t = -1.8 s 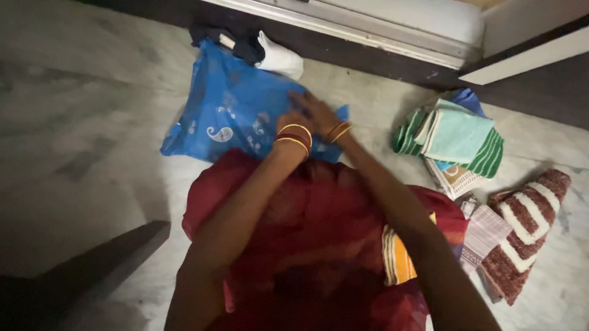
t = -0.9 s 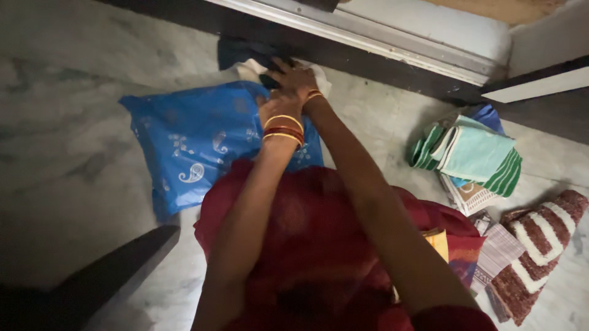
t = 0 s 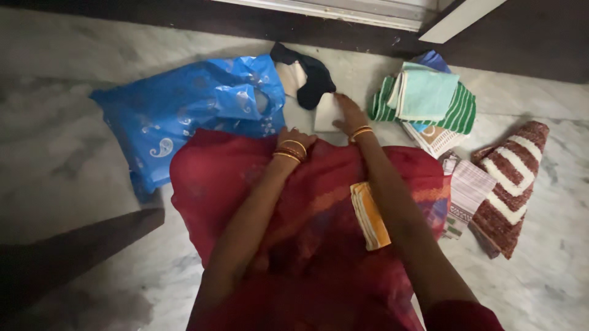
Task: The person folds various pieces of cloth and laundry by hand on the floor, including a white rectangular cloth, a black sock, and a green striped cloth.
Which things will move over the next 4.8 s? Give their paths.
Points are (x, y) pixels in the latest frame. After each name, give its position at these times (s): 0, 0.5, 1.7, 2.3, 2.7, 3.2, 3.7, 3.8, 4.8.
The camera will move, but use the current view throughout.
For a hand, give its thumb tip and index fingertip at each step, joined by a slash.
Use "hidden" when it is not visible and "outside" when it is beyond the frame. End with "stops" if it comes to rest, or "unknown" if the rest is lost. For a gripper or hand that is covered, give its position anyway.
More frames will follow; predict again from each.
white cloth: (329, 113) (330, 121) (309, 107) (219, 175) (229, 177) (217, 189) (234, 169) (233, 173) (299, 129)
left hand: (306, 141)/(313, 138) (300, 135)/(308, 129) (267, 102)/(285, 93) (149, 178)/(160, 159) (217, 203)/(218, 184) (162, 220)/(163, 189) (180, 203)/(198, 176) (189, 193)/(207, 169) (100, 219)/(107, 188)
right hand: (335, 121)/(337, 92) (333, 117)/(339, 104) (318, 100)/(323, 95) (226, 225)/(222, 218) (216, 205)/(205, 183) (253, 163)/(251, 128) (270, 155)/(270, 116) (259, 166)/(259, 134) (313, 125)/(317, 119)

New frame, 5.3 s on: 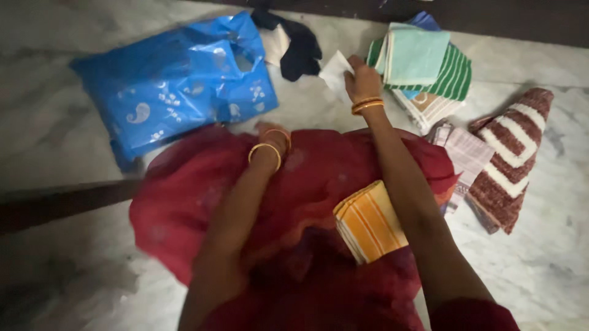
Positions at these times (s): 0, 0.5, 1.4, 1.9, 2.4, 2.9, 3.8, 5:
white cloth: (338, 75) (337, 92) (319, 84) (302, 75) stops
cream cloth with a grey stripe: (275, 44) (275, 44) (275, 44) (275, 44) (275, 44) (275, 44) (268, 67) (269, 53)
black sock: (299, 64) (299, 64) (299, 64) (299, 64) (299, 59) (334, 59) (321, 71) (318, 36)
black sock: (283, 26) (283, 26) (283, 26) (283, 26) (283, 26) (283, 26) (277, 45) (293, 44)
left hand: (289, 139)/(293, 129) (291, 164)/(283, 164) (291, 125)/(305, 119) (283, 80)/(291, 63) (278, 66)/(284, 61) (285, 62)/(294, 52) (256, 74)/(263, 57) (252, 35)/(267, 25)
right hand: (346, 73)/(348, 63) (341, 85)/(344, 76) (326, 104)/(323, 93) (314, 104)/(312, 96) (306, 86)/(316, 62) (342, 63)/(342, 52) (329, 70)/(328, 57) (315, 66)/(321, 46)

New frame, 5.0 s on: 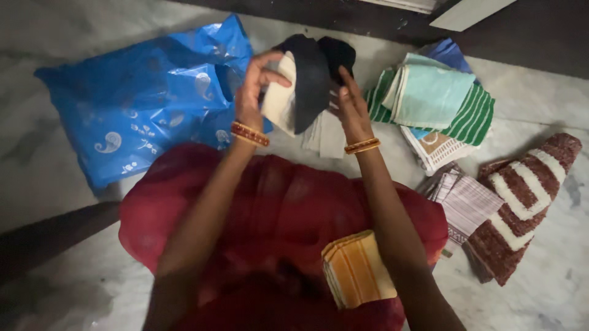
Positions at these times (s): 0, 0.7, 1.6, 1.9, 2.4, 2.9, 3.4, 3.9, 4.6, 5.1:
cream cloth with a grey stripe: (281, 95) (289, 98) (311, 101) (315, 104) (358, 103) (335, 130) (341, 94) (321, 87) stops
black sock: (339, 57) (339, 70) stops
black sock: (309, 75) (345, 51) stops
left hand: (260, 75)/(279, 57) (237, 81)/(247, 60) (281, 94)/(311, 91) (285, 98)/(312, 96) (302, 107)/(321, 106) (293, 149)/(316, 140) (291, 154)/(311, 139) (305, 152)/(317, 148) (311, 145)/(323, 140) (308, 149)/(322, 143)
right hand: (334, 94)/(342, 68) (343, 90)/(359, 65) (318, 103)/(335, 75) (322, 102)/(346, 70) (361, 91)/(383, 59) (344, 124)/(350, 98) (353, 99)/(363, 77) (324, 135)/(337, 132) (333, 125)/(330, 127) (337, 109)/(335, 102)

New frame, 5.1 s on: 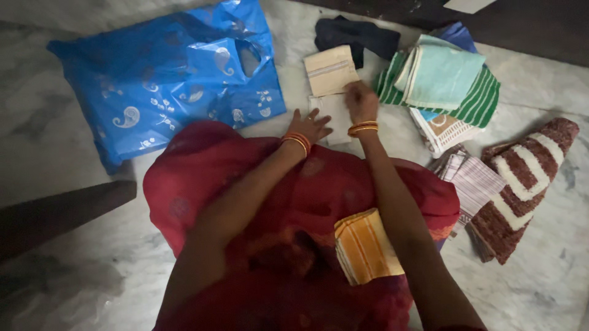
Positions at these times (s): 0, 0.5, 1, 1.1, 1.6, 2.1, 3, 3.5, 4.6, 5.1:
white cloth: (333, 116) (329, 128) stops
cream cloth with a grey stripe: (330, 71) (332, 67) (333, 112) (329, 105) (323, 101) (314, 103) (327, 100) stops
left hand: (317, 135)/(331, 130) (311, 135)/(326, 125) (300, 107)/(302, 92) (300, 97)/(302, 80) (302, 98)/(312, 91) (306, 109)/(318, 87) (294, 116)/(317, 95) (296, 119)/(320, 97) (294, 114)/(318, 93) (299, 120)/(315, 99)
right hand: (348, 94)/(346, 88) (342, 71)/(357, 54) (346, 100)/(342, 70) (339, 97)/(337, 69) (331, 98)/(338, 64) (319, 100)/(320, 70) (330, 103)/(341, 87) (337, 33)/(349, 33) (404, 81)/(406, 76) (567, 213)/(566, 223)

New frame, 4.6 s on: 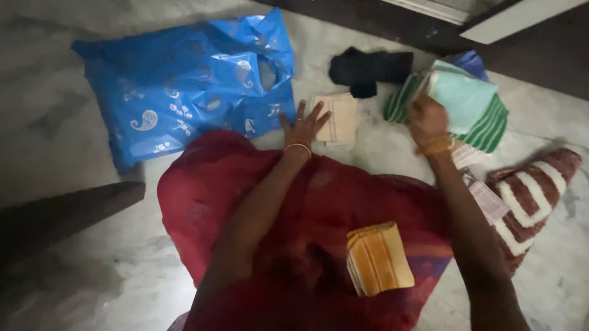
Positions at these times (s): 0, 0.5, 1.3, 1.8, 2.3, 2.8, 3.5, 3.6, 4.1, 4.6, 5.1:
white cloth: (339, 145) (339, 145) (339, 145) (350, 146) (368, 187) (320, 156) (318, 155) (317, 151) (354, 204) (414, 239) (397, 235)
cream cloth with a grey stripe: (335, 118) (335, 118) (335, 118) (352, 117) (368, 145) (343, 130) (336, 123) (334, 120) (355, 162) (450, 223) (423, 230)
yellow-orange striped cloth: (379, 258) (379, 258) (379, 258) (379, 258) (379, 258) (379, 258) (432, 258) (446, 270) (421, 288) stops
left hand: (304, 129)/(328, 111) (308, 135)/(325, 117) (309, 137)/(322, 127) (313, 139)/(331, 126) (322, 142)/(333, 119) (313, 127)/(328, 120) (307, 133)/(318, 116) (307, 122)/(316, 111) (310, 162)/(342, 144) (326, 162)/(347, 127) (338, 158)/(352, 145)
right hand: (412, 107)/(414, 103) (565, 246)/(564, 256) (355, 118)/(366, 100) (355, 123)/(362, 105) (371, 153)/(382, 125) (408, 222)/(408, 213) (434, 230)/(447, 208) (450, 239)/(471, 209) (379, 193)/(410, 154) (455, 228)/(469, 175) (428, 228)/(442, 197)

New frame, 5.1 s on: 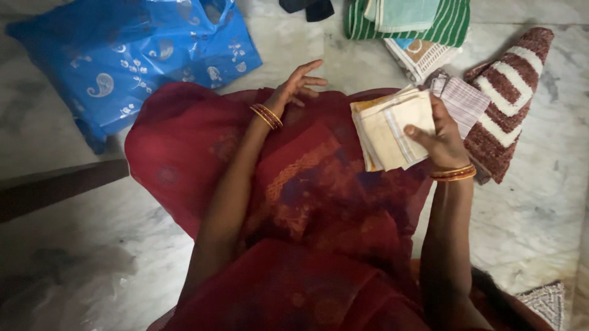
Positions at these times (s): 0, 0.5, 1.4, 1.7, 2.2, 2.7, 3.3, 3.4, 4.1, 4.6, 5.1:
white cloth: (370, 138) (376, 148) (457, 90) (487, 69) hidden hidden hidden hidden hidden hidden hidden
cream cloth with a grey stripe: (399, 131) (399, 126) (481, 63) (533, 74) (458, 106) stops
black sock: (319, 11) (319, 11) (319, 11) (319, 11) (319, 11) outside (288, 45) (284, 54) (252, 33) (227, 35) (282, 77)
black sock: (296, 5) (296, 5) (296, 5) (296, 5) (296, 5) outside (283, 17) (284, 25) (298, 30) (287, 22) (286, 53)
yellow-orange striped cloth: (365, 143) (381, 162) (443, 47) (476, 63) (432, 83) stops
left hand: (302, 75)/(317, 62) (304, 76)/(320, 65) (309, 121)/(322, 105) (302, 119)/(318, 105) (291, 59)/(301, 47) (267, 57)/(278, 48) (251, 45)/(246, 32) (243, 46)/(243, 33) (235, 53)/(237, 29) (235, 51)/(241, 30) (260, 48)/(282, 53)
right hand: (403, 128)/(415, 94) (408, 127)/(444, 88) (474, 74)/(551, 27) (528, 85)/(567, 67) (485, 69)/(526, 40) (306, 35)/(301, 12) (311, 23)/(300, 29) (306, 34)/(299, 38) (325, 32)/(325, 13) (318, 35)/(312, 22) (309, 51)/(304, 55)

